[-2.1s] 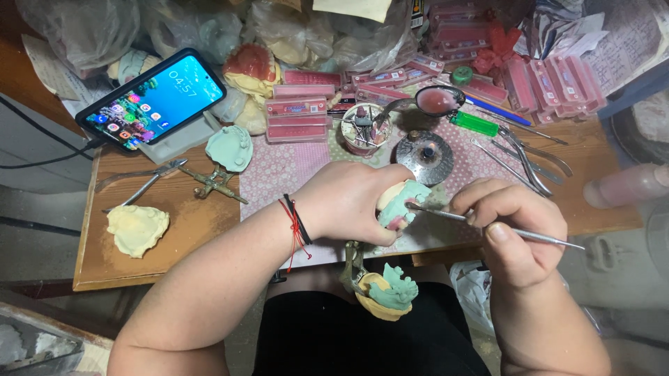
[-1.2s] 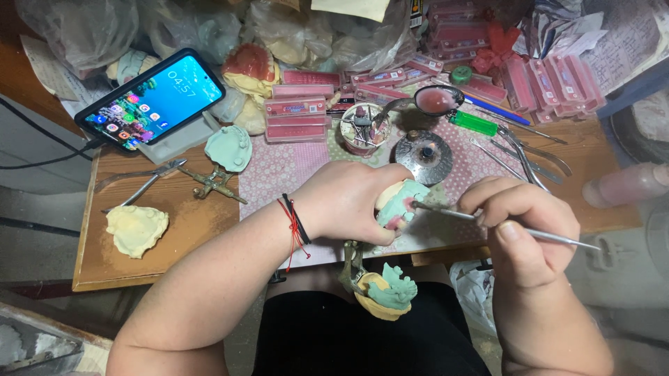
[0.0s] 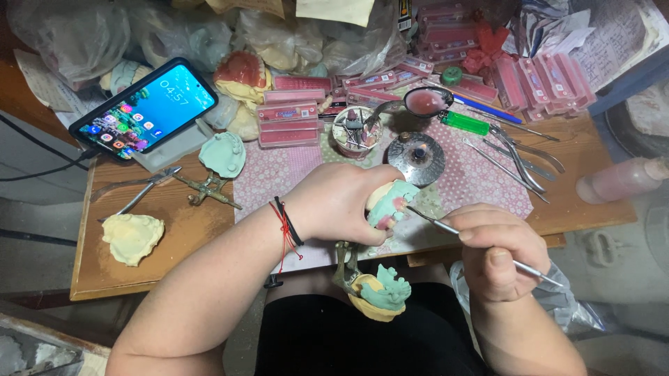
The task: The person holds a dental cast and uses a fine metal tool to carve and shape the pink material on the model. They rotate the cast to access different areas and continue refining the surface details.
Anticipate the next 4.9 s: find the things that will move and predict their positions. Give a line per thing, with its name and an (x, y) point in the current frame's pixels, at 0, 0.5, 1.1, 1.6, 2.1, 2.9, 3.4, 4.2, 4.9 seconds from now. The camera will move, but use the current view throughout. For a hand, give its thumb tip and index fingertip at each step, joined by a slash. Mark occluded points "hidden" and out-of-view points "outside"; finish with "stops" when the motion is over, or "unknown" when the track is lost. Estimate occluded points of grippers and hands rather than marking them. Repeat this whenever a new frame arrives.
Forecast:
metal articulator with green dental casts: (367, 243) (365, 244) (365, 244) (376, 236) (387, 218) (373, 263) (345, 219) (345, 141) (344, 141)
thin metal wax carving tool: (486, 248) (477, 236) (511, 144) (493, 216) (447, 239) (490, 253) (514, 190) (484, 167) (503, 150)
left hand: (383, 225)/(398, 187) (383, 232)/(398, 180) (381, 223)/(399, 184) (385, 211)/(391, 153) (392, 198)/(392, 138) (340, 204)/(380, 210) (356, 220)/(373, 235) (363, 145)/(362, 119) (356, 138)/(363, 125)
right hand: (494, 251)/(467, 239) (483, 243)/(454, 230) (522, 138)/(504, 132) (486, 233)/(481, 220) (396, 296)/(437, 247) (444, 330)/(481, 263) (497, 182)/(469, 168) (484, 157)/(466, 156) (506, 139)/(484, 136)

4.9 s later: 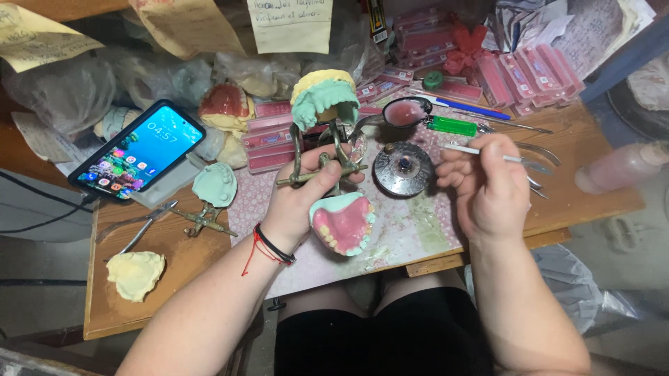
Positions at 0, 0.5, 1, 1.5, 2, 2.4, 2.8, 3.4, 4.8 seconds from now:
thin metal wax carving tool: (493, 156) (469, 126) (432, 212) (437, 226) (470, 197) (463, 163) (462, 166) (474, 129) (438, 232)
left hand: (340, 162)/(349, 146) (331, 158)/(344, 145) (334, 161)/(341, 146) (335, 159)/(343, 145) (325, 154)/(344, 145) (326, 155)/(343, 145) (326, 155)/(339, 173) (325, 157)/(342, 146) (335, 155)/(343, 146)
right hand: (495, 144)/(473, 143) (481, 117)/(464, 119) (461, 199)/(437, 206) (455, 230)/(431, 228) (483, 194)/(462, 192) (477, 152)/(461, 156) (479, 155)/(461, 161) (486, 121)/(471, 122) (453, 237)/(429, 237)

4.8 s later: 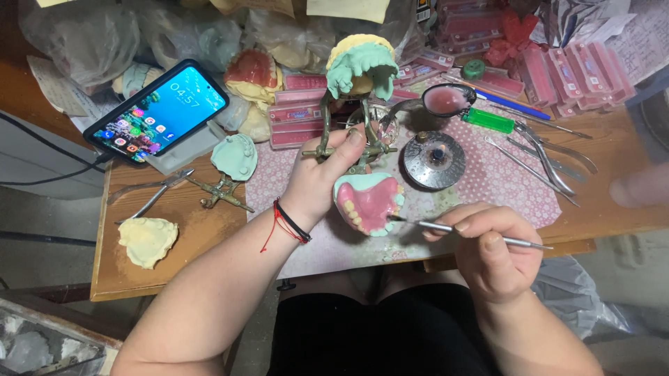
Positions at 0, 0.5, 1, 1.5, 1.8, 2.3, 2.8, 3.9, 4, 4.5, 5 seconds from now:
thin metal wax carving tool: (470, 232) (467, 226) (469, 224) (466, 230) (483, 219) (496, 161) (497, 162) (498, 163) (498, 163) (502, 200) (472, 232)
left hand: (366, 137)/(373, 129) (366, 138)/(377, 135) (367, 136)/(377, 138) (366, 136)/(376, 140) (367, 135)/(374, 141) (366, 138)/(372, 135) (376, 142)/(383, 136) (378, 144)/(380, 131) (379, 145)/(380, 131) (377, 145)/(379, 132) (370, 143)/(374, 135)
right hand: (488, 239)/(459, 235) (488, 234)/(461, 229) (487, 231)/(456, 225) (483, 243)/(455, 234) (504, 224)/(469, 220) (519, 153)/(493, 155) (519, 155)/(492, 155) (522, 156)/(496, 156) (524, 156)/(496, 156) (534, 200)/(491, 190) (483, 241)/(446, 226)

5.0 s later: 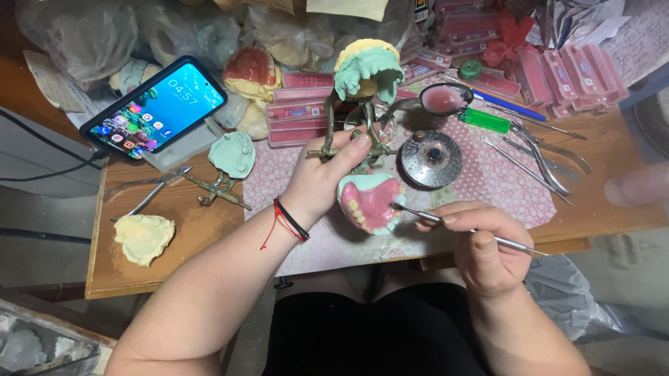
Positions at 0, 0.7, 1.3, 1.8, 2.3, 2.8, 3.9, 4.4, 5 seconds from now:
thin metal wax carving tool: (469, 230) (468, 228) (472, 233) (471, 234) (464, 227) (459, 234) (465, 244) (465, 246) (456, 230)
right hand: (481, 238)/(444, 224) (479, 237)/(442, 221) (484, 245)/(450, 230) (485, 244)/(450, 234) (482, 240)/(443, 221) (474, 246)/(434, 230) (483, 259)/(440, 241) (484, 264)/(443, 245) (462, 243)/(432, 224)

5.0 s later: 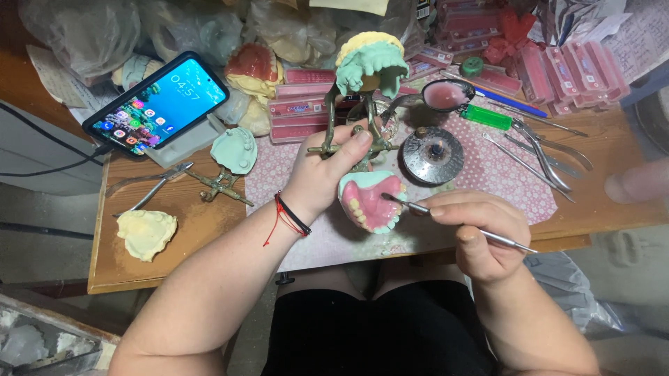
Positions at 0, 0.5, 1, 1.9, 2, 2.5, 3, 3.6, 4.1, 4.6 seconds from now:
thin metal wax carving tool: (460, 223) (463, 228) (514, 122) (471, 208) (473, 205) (463, 214) (453, 223) (532, 152) (542, 139) (506, 173)
left hand: (379, 135)/(383, 123) (379, 135)/(382, 125) (374, 136)/(376, 129) (378, 135)/(379, 123) (379, 136)/(381, 124) (377, 135)/(379, 122) (377, 136)/(379, 123) (363, 136)/(378, 135) (361, 129)/(371, 119) (359, 124)/(383, 132)
right hand: (466, 237)/(436, 218) (455, 239)/(429, 221) (523, 110)/(495, 109) (479, 210)/(447, 205) (482, 209)/(448, 202) (466, 219)/(433, 208) (450, 230)/(425, 216) (533, 134)/(507, 137) (546, 137)/(520, 130) (499, 173)/(496, 168)

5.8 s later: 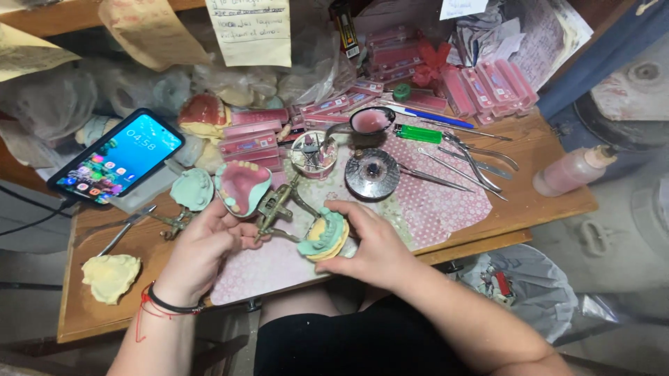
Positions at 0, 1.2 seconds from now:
small green burner cap: (401, 93) (386, 160)
left hand: (238, 249)/(247, 212) (259, 222)/(208, 176)
right hand: (319, 272)/(330, 206) (384, 173)/(395, 156)

